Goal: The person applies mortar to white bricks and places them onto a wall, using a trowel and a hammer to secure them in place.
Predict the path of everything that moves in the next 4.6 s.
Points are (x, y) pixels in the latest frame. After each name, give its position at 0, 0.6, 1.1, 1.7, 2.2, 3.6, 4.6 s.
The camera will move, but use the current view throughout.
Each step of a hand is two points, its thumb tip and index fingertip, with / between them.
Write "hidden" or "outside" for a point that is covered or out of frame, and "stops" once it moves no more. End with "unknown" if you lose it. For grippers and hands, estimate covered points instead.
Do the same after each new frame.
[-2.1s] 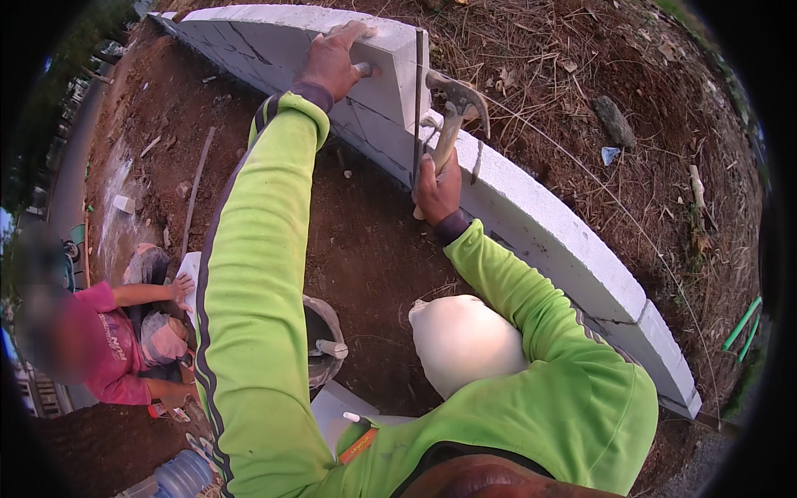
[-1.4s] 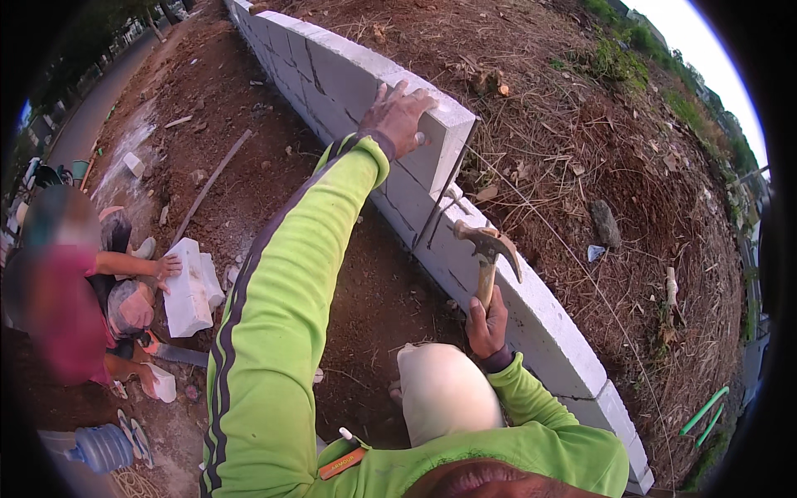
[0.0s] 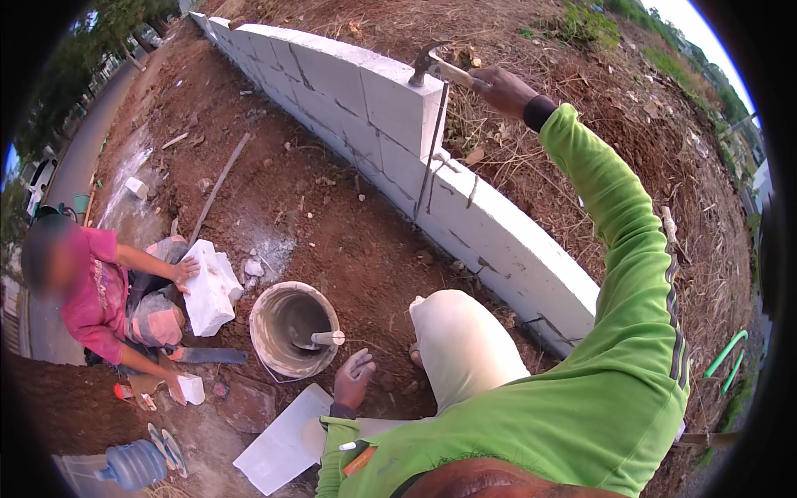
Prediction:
claw hammer with wooden handle: (451, 72) (455, 75) (416, 199) (383, 300) (379, 356) stops
thin steel rebar rod: (432, 149) (432, 149) (432, 149) (432, 149) (432, 149) (416, 149) (438, 208)
mortar-stained bucket with mortar: (294, 330) (294, 330) (294, 330) (294, 330) (293, 332) (309, 383) (317, 380)
mortar trowel: (316, 340) (316, 340) (316, 340) (316, 340) (316, 340) (331, 390) (343, 384)
left hand: (374, 365)/(366, 350) (377, 364)/(371, 348) (351, 381)/(343, 369) (286, 384)/(286, 383) (304, 353)/(293, 351) (325, 412)/(329, 405) (348, 374)/(316, 371)
right hand: (471, 75)/(466, 72) (474, 86)/(464, 89) (426, 20)/(425, 45) (398, 308)/(404, 303) (408, 365)/(418, 367) (420, 132)/(423, 131) (460, 111)/(455, 113)

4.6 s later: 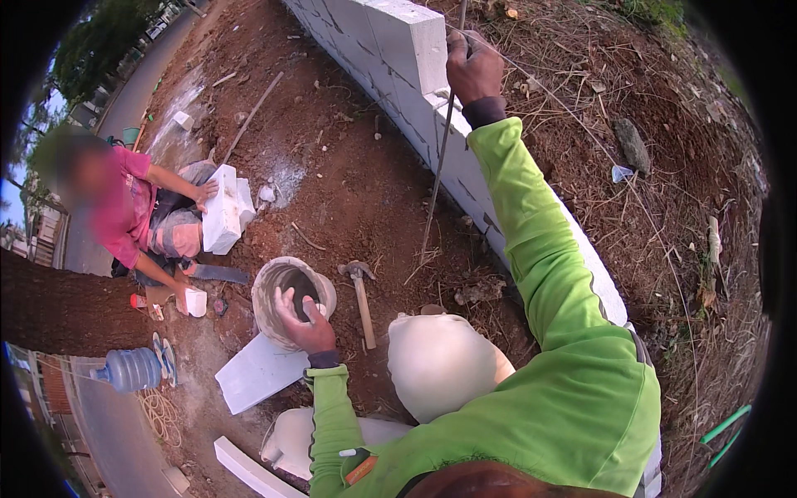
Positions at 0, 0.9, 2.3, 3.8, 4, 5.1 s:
thin steel rebar rod: (443, 147) (356, 219) (368, 252) stops
left hand: (308, 298)/(279, 288) (379, 310)/(380, 318) (375, 316)/(366, 315) (369, 329)/(367, 319) (372, 319)/(371, 311) (379, 331)/(366, 318)
right hand: (455, 35)/(453, 40) (421, 104)/(420, 114) (576, 84)/(588, 56) unknown

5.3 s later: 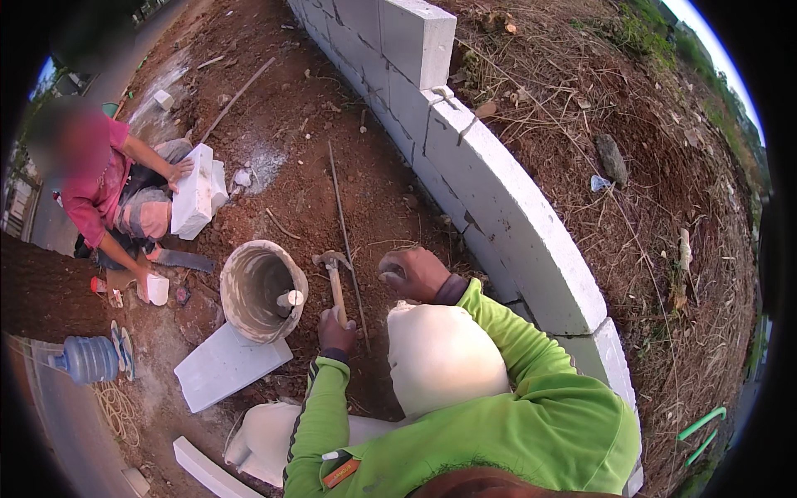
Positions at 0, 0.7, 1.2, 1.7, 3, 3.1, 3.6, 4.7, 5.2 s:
left hand: (352, 324)/(337, 307) (363, 321)/(340, 299) (363, 319)/(340, 299) (363, 319)/(339, 299) (363, 319)/(339, 298) (363, 319)/(340, 298) (365, 318)/(341, 299) (366, 283)/(362, 277) (449, 240)/(438, 223)
right hand: (387, 279)/(386, 270) (434, 27)/(436, 18) (433, 21)/(436, 20) (435, 23)/(435, 20) (439, 24)/(435, 22) (436, 23)/(435, 22) (436, 20)/(434, 16) outside outside

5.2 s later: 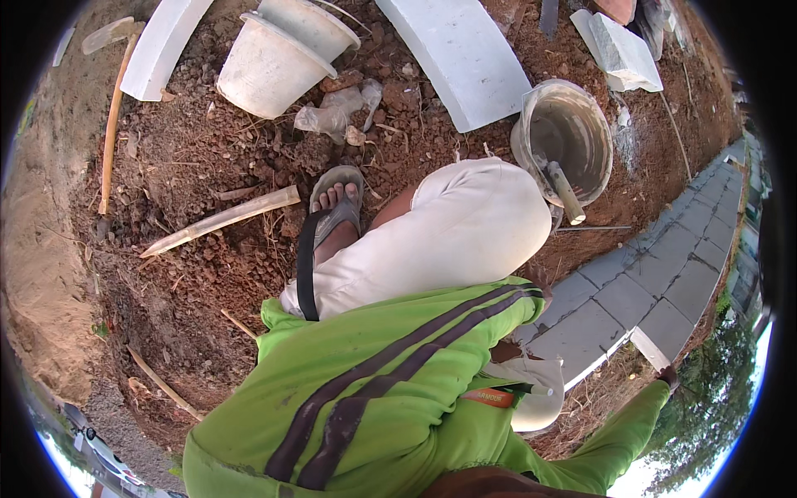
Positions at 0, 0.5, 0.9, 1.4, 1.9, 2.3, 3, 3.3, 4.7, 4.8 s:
oblong grey stone: (545, 431) (545, 431) (545, 431) (545, 431) (545, 431) (545, 431) (592, 394) (628, 364) (688, 352) (688, 344)
left hand: (536, 316)/(546, 303) (521, 307)/(532, 293) (506, 280)/(518, 266) (489, 236)/(504, 223) (492, 224)/(510, 215) (484, 209)/(501, 198) (477, 214)/(497, 201) (473, 230)/(498, 214) (463, 239)/(493, 216) (464, 239)/(493, 217)
right hand: (669, 362)/(665, 364) (667, 360)/(663, 362) (664, 352)/(666, 351) (654, 326)/(654, 324) (556, 407)/(553, 407) (533, 419)/(532, 432) (581, 391)/(580, 389) (612, 368)/(620, 362) (690, 344)/(685, 344) (689, 341)/(684, 343)

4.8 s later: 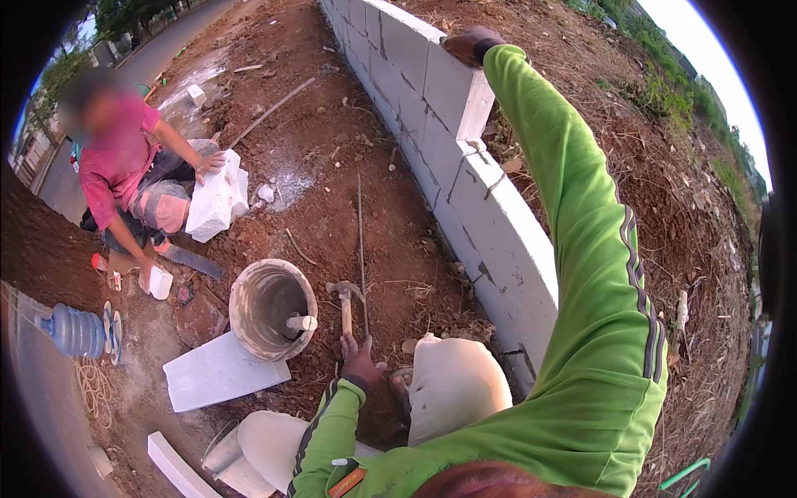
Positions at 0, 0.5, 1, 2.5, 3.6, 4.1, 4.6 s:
mortar-stained bucket with mortar: (273, 309) (273, 309) (273, 309) (273, 309) (273, 309) (282, 288) (311, 298)
mortar trowel: (294, 324) (294, 324) (294, 324) (294, 324) (294, 324) (290, 311) (334, 286)
right hand: (454, 43)/(467, 44) (450, 42)/(480, 49) (456, 42)/(480, 46) (498, 84)/(507, 86) (375, 291)/(384, 295) (305, 317)/(304, 302) (361, 292)/(359, 283)

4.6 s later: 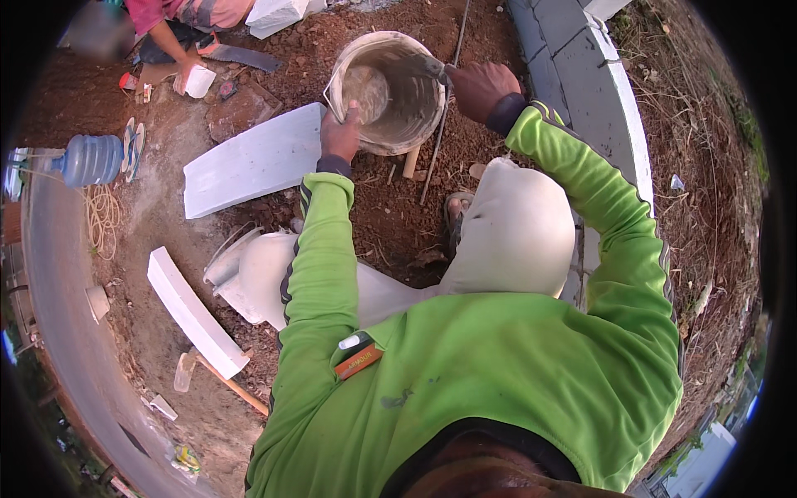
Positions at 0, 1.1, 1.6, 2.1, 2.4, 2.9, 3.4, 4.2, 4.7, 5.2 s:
mortar-stained bucket with mortar: (387, 93) (409, 95) (440, 81) (470, 82) (492, 81) (485, 68) (432, 50) (481, 66) (524, 84) (520, 84)
mortar trowel: (435, 72) (421, 81) (438, 108) (476, 103) (508, 92) (630, 57) (635, 54) (653, 116) (556, 89) (520, 96)
left hand: (357, 104)/(348, 99) (380, 111)/(367, 97) (420, 103)/(409, 91) (436, 95)/(430, 89) (458, 89)/(454, 81) (447, 74)/(442, 71) (403, 61)/(391, 58) (449, 73)/(441, 66) (501, 96)/(489, 74) (486, 92)/(480, 88)
right hand: (462, 89)/(460, 82) (450, 118)/(437, 99) (454, 131)/(453, 125) (492, 133)/(485, 134) (529, 127)/(513, 136) (633, 76)/(623, 91) (646, 81)/(647, 84) (649, 155)/(653, 151) (553, 127)/(555, 111) (530, 126)/(520, 128)

